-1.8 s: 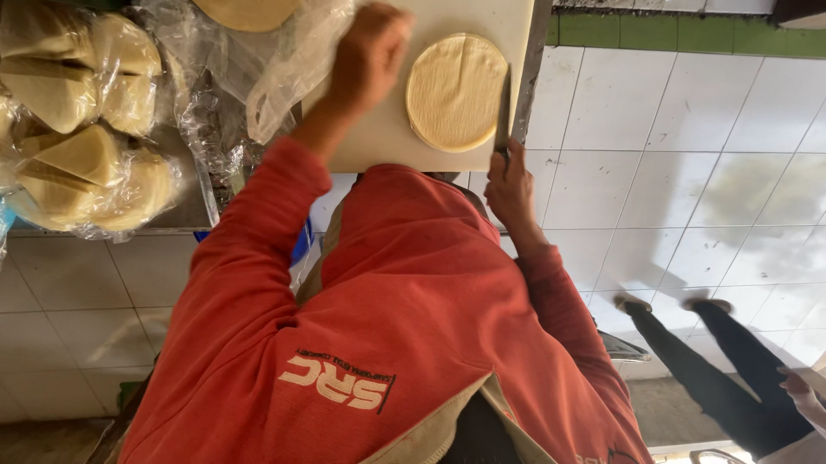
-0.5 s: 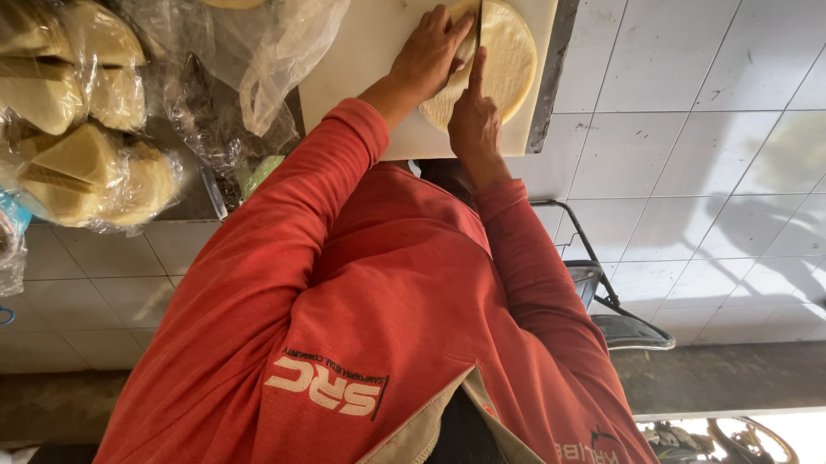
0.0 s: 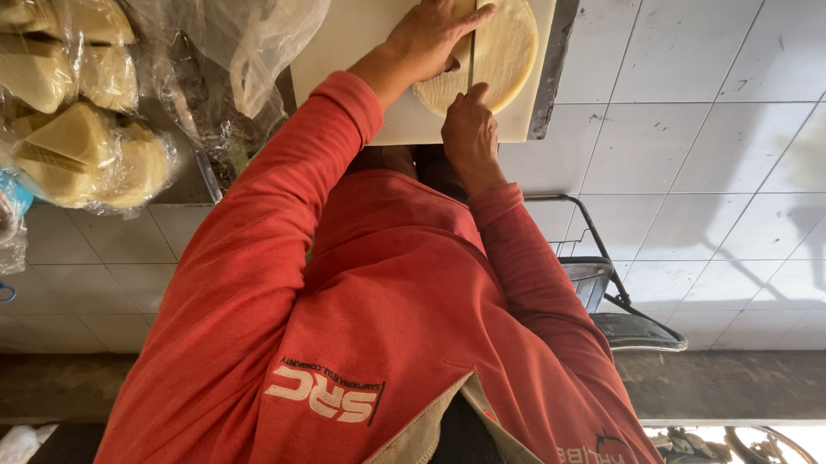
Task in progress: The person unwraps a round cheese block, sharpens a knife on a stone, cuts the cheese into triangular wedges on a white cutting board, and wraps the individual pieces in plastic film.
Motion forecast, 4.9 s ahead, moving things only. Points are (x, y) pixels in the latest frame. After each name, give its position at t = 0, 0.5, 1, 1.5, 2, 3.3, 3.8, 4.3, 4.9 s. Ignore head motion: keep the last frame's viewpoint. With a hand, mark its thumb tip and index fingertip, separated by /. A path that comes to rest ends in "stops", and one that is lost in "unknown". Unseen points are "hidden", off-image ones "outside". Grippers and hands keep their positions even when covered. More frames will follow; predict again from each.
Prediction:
kitchen knife: (471, 58) (470, 64) (467, 69) (467, 63) (467, 74) (466, 75) (464, 92) (461, 97) (460, 115)
left hand: (454, 67)/(490, 5) (448, 77)/(491, 14) (444, 73)/(490, 10) (448, 72)/(491, 5) (442, 64)/(486, 1) (447, 53)/outside (437, 84)/(483, 38) (439, 85)/(484, 35) (437, 93)/(481, 37)
right hand: (456, 99)/(476, 92) (454, 103)/(469, 104) (456, 110)/(468, 107) (459, 119)/(469, 114) (459, 125)/(472, 121) (458, 139)/(469, 138) (458, 148)/(469, 148) (454, 144)/(468, 145) (458, 179)/(470, 183)

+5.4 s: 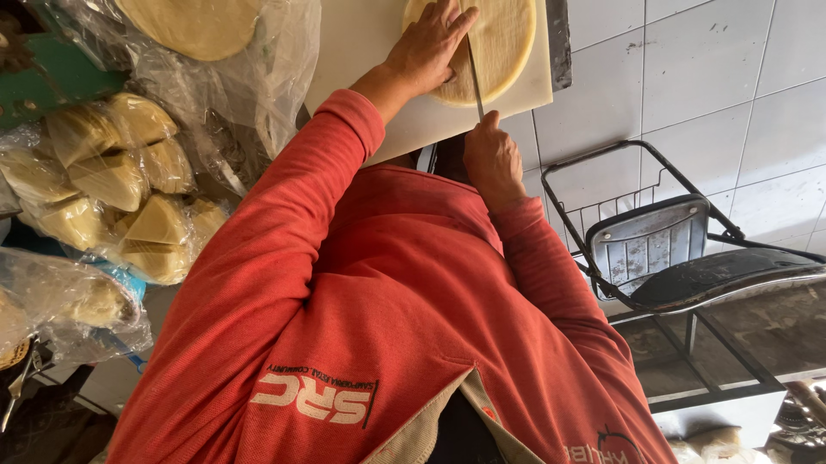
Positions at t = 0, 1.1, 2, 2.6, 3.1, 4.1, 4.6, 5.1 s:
kitchen knife: (475, 80) (477, 91) (460, 49) (449, 8) (459, 61) outside outside outside
pale yellow cheese block: (471, 41) (472, 50) (473, 34) (468, 39) (469, 37) (451, 32) (437, 85) (475, 43)
left hand: (451, 72)/(475, 8) (448, 74)/(482, 20) (438, 12)/outside (431, 10)/(432, 1) (430, 12)/outside (429, 29)/(408, 15) (400, 87)/(392, 72) (473, 104)/(484, 101)
right hand: (475, 131)/(488, 132) (481, 147)/(489, 148) (467, 104)/(483, 56) (460, 70)/(471, 13) (472, 151)/(487, 102) (469, 5)/outside (482, 87)/(487, 68) outside

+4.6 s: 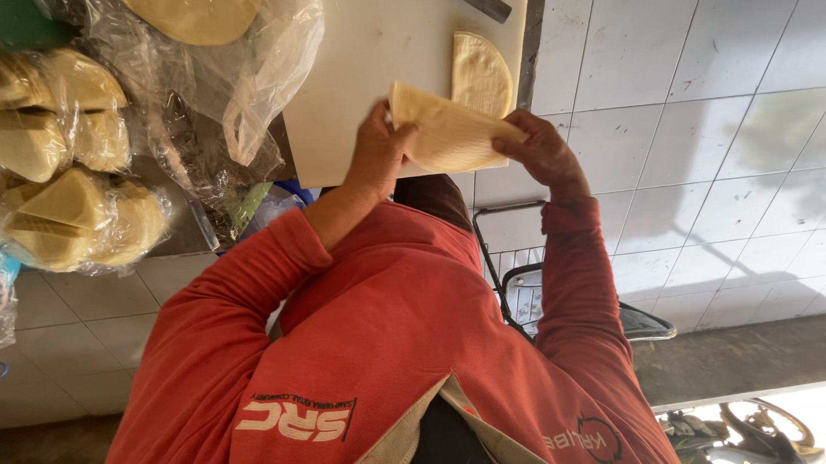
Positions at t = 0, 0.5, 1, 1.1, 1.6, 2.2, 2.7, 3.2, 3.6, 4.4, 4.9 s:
kitchen knife: (488, 8) (488, 8) (488, 8) (488, 8) (488, 8) (488, 8) (488, 8) (435, 56) (434, 99) (440, 100) (448, 106)
pale yellow cheese block: (452, 131) (484, 102) (480, 98) (480, 99) (467, 105) (435, 96) (426, 82) (420, 81) (424, 81) stops
left hand: (421, 127)/(413, 112) (473, 152)/(479, 151) (474, 147)/(479, 149) (474, 149)/(480, 156) (462, 154)/(461, 168) (397, 112)/(389, 122) (438, 102)/(425, 78) (441, 109)/(419, 67) (441, 110)/(416, 66) (415, 96)/(397, 67) (436, 105)/(433, 66)
right hand: (491, 141)/(495, 126) (488, 66)/(495, 52) (473, 58)/(481, 42) (471, 57)/(479, 41) (472, 80)/(488, 60) (462, 80)/(482, 89) (480, 46)/(487, 15) (480, 76)/(482, 45) (467, 134)/(471, 104) (468, 141)/(465, 107) (466, 135)/(471, 111)

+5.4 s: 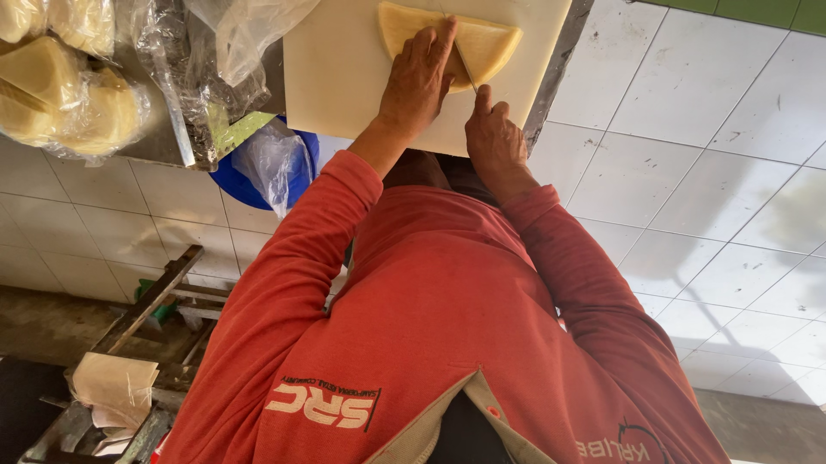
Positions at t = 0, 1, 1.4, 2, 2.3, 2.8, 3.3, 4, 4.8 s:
pale yellow cheese block: (449, 48) (452, 45) (450, 45) (451, 49) (451, 47) (447, 44) (448, 41) (448, 33) (449, 31)
left hand: (450, 79)/(451, 21) (452, 80)/(476, 30) (444, 90)/(475, 31) (439, 93)/(474, 33) (441, 88)/(474, 30) (446, 83)/(473, 29) (437, 78)/(473, 22) (437, 62)/(473, 17) (441, 63)/(477, 10)
right hand: (477, 119)/(489, 89) (479, 120)/(494, 100) (482, 114)/(491, 108) (483, 117)/(491, 109) (487, 118)/(493, 112) (484, 114)/(489, 107) (469, 109)/(488, 106) (468, 116)/(493, 115) (473, 118)/(495, 119)

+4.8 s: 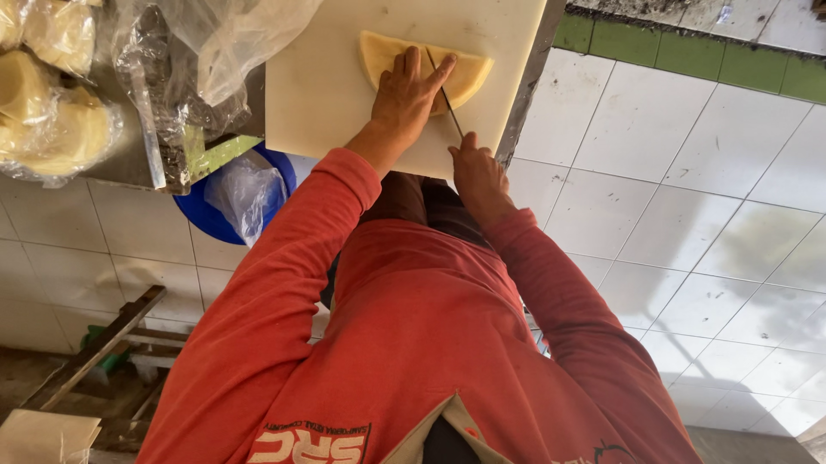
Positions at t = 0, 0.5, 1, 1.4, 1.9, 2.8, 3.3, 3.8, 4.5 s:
kitchen knife: (448, 103) (442, 86) (441, 88) (438, 81) (445, 101) (469, 188) (462, 43) (462, 27) (431, 83)
left hand: (419, 101)/(451, 56) (415, 99)/(447, 45) (412, 100)/(450, 47) (412, 102)/(449, 48) (415, 95)/(448, 47) (371, 58)/(352, 14) (386, 63)/(379, 33) (385, 57)/(379, 41) (387, 54)/(376, 36)
right hand: (449, 151)/(469, 152) (442, 131)/(462, 132) (441, 131)/(462, 130) (436, 129)/(459, 128) (442, 141)/(464, 139) (460, 219)/(482, 224) (445, 78)/(461, 83) (445, 53)/(459, 54) (440, 126)/(451, 121)

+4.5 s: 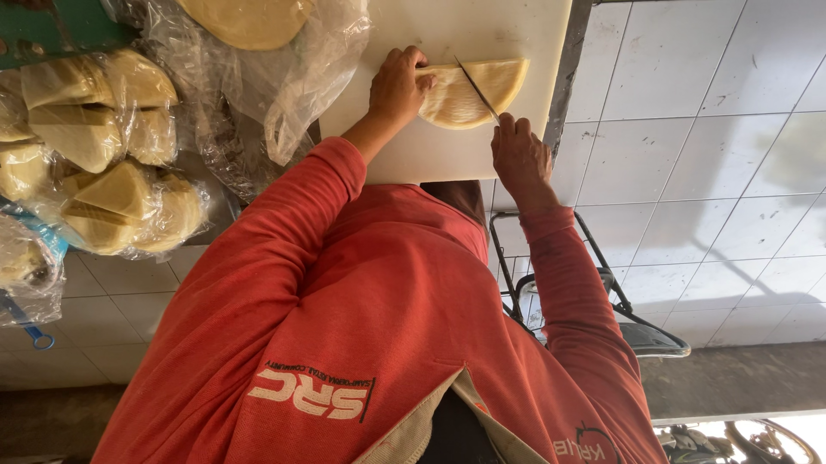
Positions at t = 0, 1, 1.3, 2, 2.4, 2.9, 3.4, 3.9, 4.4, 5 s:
kitchen knife: (480, 94) (478, 116) (484, 103) (445, 143) (445, 145) (448, 154) (442, 153) (442, 147) (441, 153) (443, 137)
pale yellow cheese block: (467, 92) (442, 103) (443, 101) (447, 135) (453, 133) (460, 139) (456, 139) (458, 134) (457, 144) (463, 137)
left hand: (434, 78)/(422, 63) (423, 80)/(410, 72) (421, 84)/(409, 76) (425, 140)/(423, 119) (429, 139)/(432, 114) (433, 146)/(445, 119) (427, 162)/(455, 122) stops
right hand: (496, 131)/(506, 124) (496, 155)/(503, 154) (494, 140)/(506, 142) (443, 185)/(456, 172) (442, 184)/(454, 174) (447, 184)/(459, 183) (445, 192)/(454, 185) (445, 190)/(455, 183) (447, 185)/(454, 180) (445, 181)/(456, 176)

